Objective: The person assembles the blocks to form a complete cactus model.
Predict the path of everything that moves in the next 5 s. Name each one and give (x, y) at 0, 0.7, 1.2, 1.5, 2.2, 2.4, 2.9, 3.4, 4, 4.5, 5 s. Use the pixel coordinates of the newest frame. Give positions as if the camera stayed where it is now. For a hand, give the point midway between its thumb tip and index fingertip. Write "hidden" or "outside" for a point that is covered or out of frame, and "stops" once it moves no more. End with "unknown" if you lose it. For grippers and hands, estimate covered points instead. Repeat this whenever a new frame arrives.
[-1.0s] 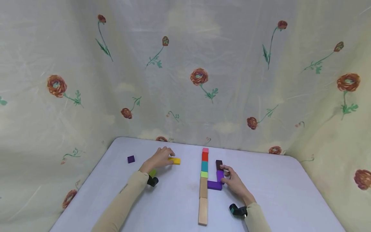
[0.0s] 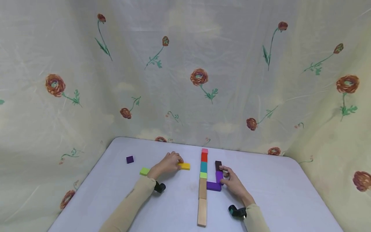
yellow rectangular block: (184, 166) (193, 169) stops
lime green rectangular block: (146, 171) (146, 171) (146, 171) (146, 171) (146, 171) (146, 171) (146, 173) (150, 171) (154, 172) (155, 171) (158, 170)
left hand: (186, 163) (194, 165) (196, 165) (196, 164) (186, 165) (176, 165) (154, 169) (157, 168) (160, 168) (160, 167) (163, 166)

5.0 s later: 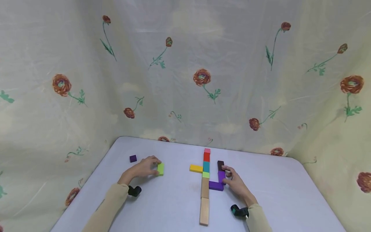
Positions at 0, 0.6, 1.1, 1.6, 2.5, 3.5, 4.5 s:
lime green rectangular block: (161, 169) (175, 163) (183, 160) (188, 159) stops
left hand: (165, 165) (179, 160) (188, 156) (192, 155) (193, 156) (177, 153) (139, 155)

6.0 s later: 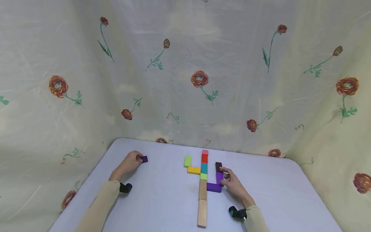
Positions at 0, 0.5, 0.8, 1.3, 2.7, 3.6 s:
small dark purple block: (144, 159) (161, 158) (168, 157) (176, 155) (188, 154) (188, 154)
left hand: (149, 156) (165, 155) (172, 155) (179, 152) (191, 151) (190, 151)

